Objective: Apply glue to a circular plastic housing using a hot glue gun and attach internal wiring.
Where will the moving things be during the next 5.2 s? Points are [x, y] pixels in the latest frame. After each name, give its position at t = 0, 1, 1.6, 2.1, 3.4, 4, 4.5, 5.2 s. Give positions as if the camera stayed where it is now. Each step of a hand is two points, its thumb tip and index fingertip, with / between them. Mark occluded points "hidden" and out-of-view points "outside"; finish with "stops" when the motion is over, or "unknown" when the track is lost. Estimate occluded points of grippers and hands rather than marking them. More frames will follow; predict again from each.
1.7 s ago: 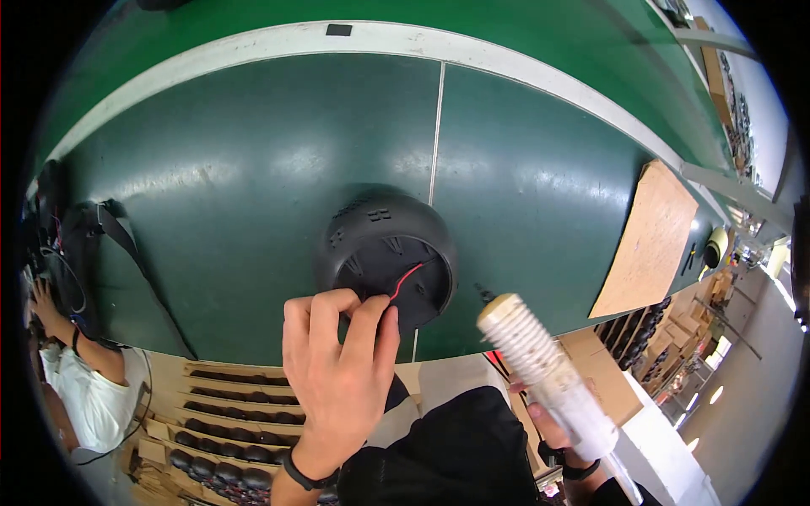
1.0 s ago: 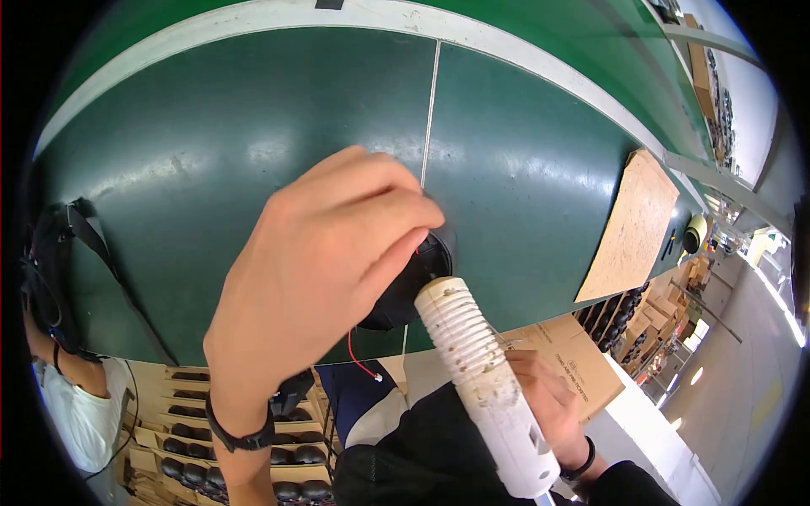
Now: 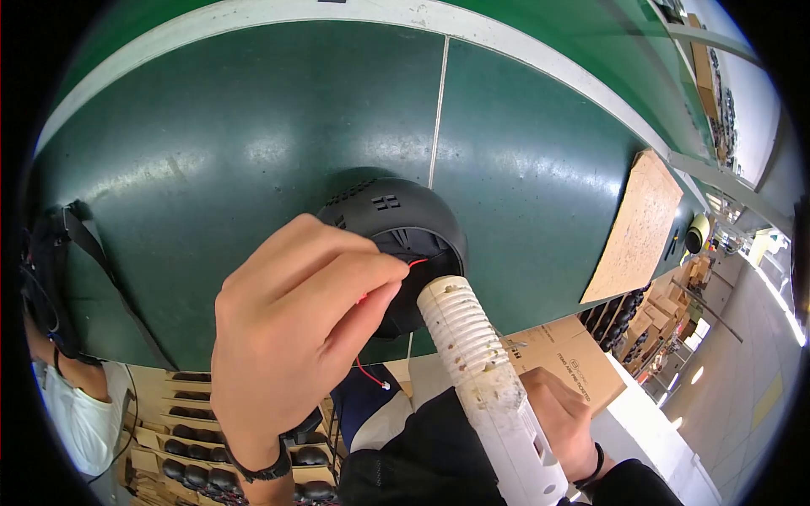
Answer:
white hot glue gun: [491, 390] [498, 409] [445, 403] [459, 399] [585, 218] [579, 211] [567, 200] [566, 201]
round black housing with wires: [395, 250] [395, 250] [395, 250] [395, 250] [396, 239] [235, 452] [290, 490] hidden
left hand: [375, 282]/[386, 266] [339, 352]/[329, 346] [318, 303]/[315, 307] [302, 323]/[300, 333] [407, 304]/[320, 208] [251, 447]/[236, 453] [287, 482]/[287, 481] [226, 351]/[220, 340]
right hand: [498, 426]/[504, 399] [504, 433]/[506, 404] [476, 421]/[470, 391] [480, 427]/[479, 398] [572, 258]/[591, 238] [536, 240]/[555, 214] [546, 258]/[552, 243] [547, 247]/[585, 221]

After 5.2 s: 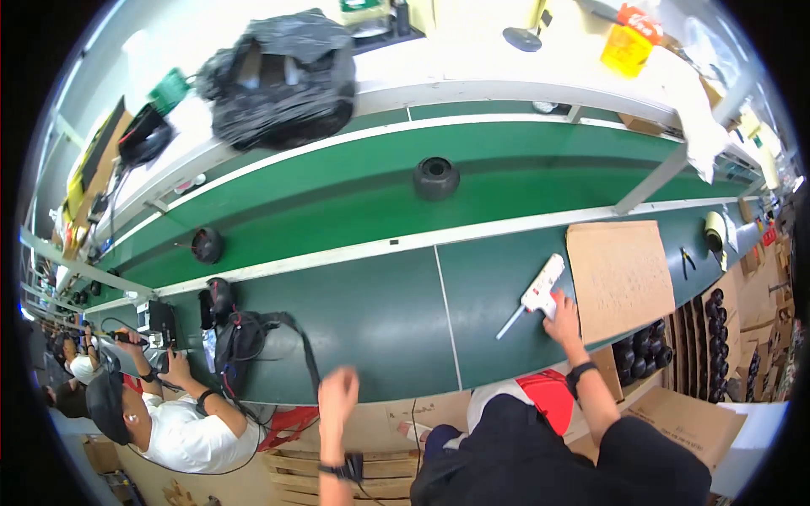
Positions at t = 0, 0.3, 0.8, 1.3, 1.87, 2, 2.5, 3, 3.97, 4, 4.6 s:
white hot glue gun: [542, 287] [540, 293] [566, 297] [527, 323] [480, 350] [475, 352] [470, 348] [476, 347] [485, 338] stops
round black housing with wires: [435, 178] [425, 174] [415, 247] [433, 307] stops
left hand: [357, 381]/[354, 378] [451, 207]/[446, 164] [390, 245]/[398, 234] [419, 343]/[408, 340] [411, 319]/[409, 313] [413, 314]/[410, 312] [414, 312]/[410, 309] [408, 321]/[405, 316] [411, 291]/[411, 286] [412, 286]/[413, 282] [407, 285]/[407, 277]
right hand: [547, 321]/[559, 291] [546, 320]/[550, 297] [559, 316]/[554, 313] [519, 337]/[518, 336] [493, 347]/[486, 338] [489, 350]/[479, 339] [485, 350]/[474, 336] [489, 349]/[482, 336] [495, 347]/[486, 329] [493, 346]/[485, 328] [489, 348]/[493, 336]

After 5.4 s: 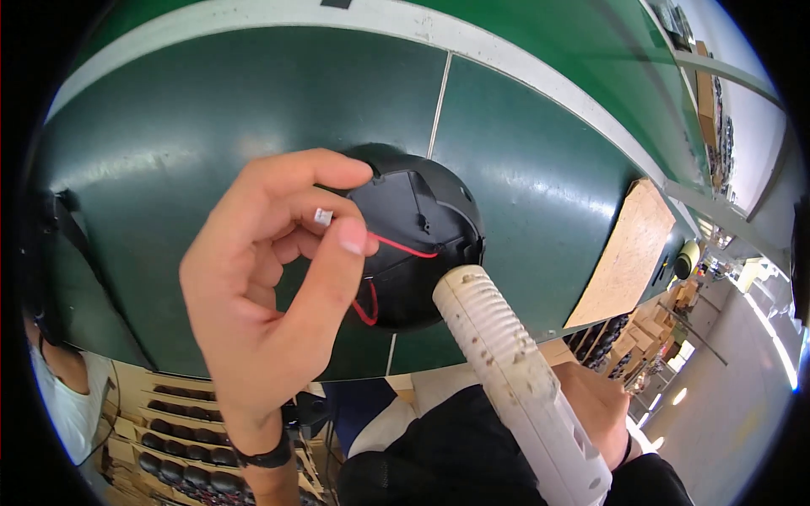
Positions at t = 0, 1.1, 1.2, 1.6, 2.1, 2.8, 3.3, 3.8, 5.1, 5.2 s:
white hot glue gun: [521, 382] [615, 333] [602, 364] [540, 463] hidden hidden hidden hidden [547, 466] [547, 466]
round black housing with wires: [405, 243] [183, 409] [179, 446] [286, 454] [293, 453] outside stops
large flattened cardboard box: hidden hidden hidden hidden [531, 396] [531, 396] [531, 409] [491, 448] outside outside
left hand: [351, 216]/[349, 151] [241, 393]/[144, 364] [209, 441]/[164, 437] [280, 470]/[298, 477] [302, 468]/[308, 477] [519, 429]/[519, 441] [510, 437]/[516, 448] [480, 480]/[482, 482] outside outside
right hand: [531, 426]/[539, 397] [549, 232]/[575, 207] [560, 230]/[588, 212] [529, 242]/[551, 213] [374, 220]/[366, 202] [325, 406]/[323, 389] [340, 467]/[338, 458] [382, 457]/[381, 453] outside outside

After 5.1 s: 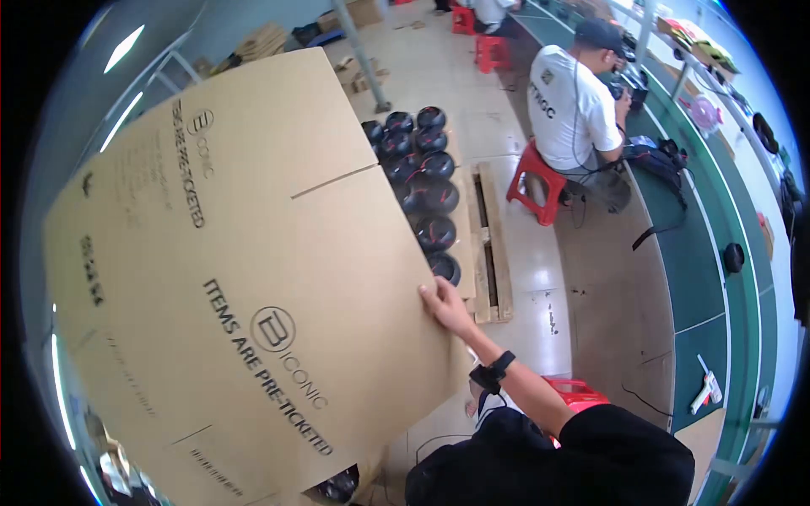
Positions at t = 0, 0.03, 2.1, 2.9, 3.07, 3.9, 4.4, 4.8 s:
white hot glue gun: [706, 390] [706, 390] [706, 390] [740, 381] [739, 381] [748, 355] [757, 316] [746, 309]
round black housing with wires: [733, 257] [733, 257] [733, 257] [733, 257] [733, 257] [704, 302] [720, 311] [720, 311]
large flattened cardboard box: [247, 285] [269, 274] [392, 215] hidden hidden hidden hidden hidden
left hand: [214, 471]/[202, 471] [215, 456]/[203, 455] [325, 302]/[335, 307] [636, 285]/[634, 288] [684, 297]/[683, 298] [693, 306]/[687, 284] [714, 306]/[713, 306] [707, 311]/[705, 310]
right hand: [421, 286]/[418, 286] [431, 275]/[429, 274] [490, 287]/[493, 285] [680, 396]/[692, 401] [682, 398]/[692, 404] [696, 384]/[698, 381] [707, 351]/[711, 346] [704, 342]/[707, 341]

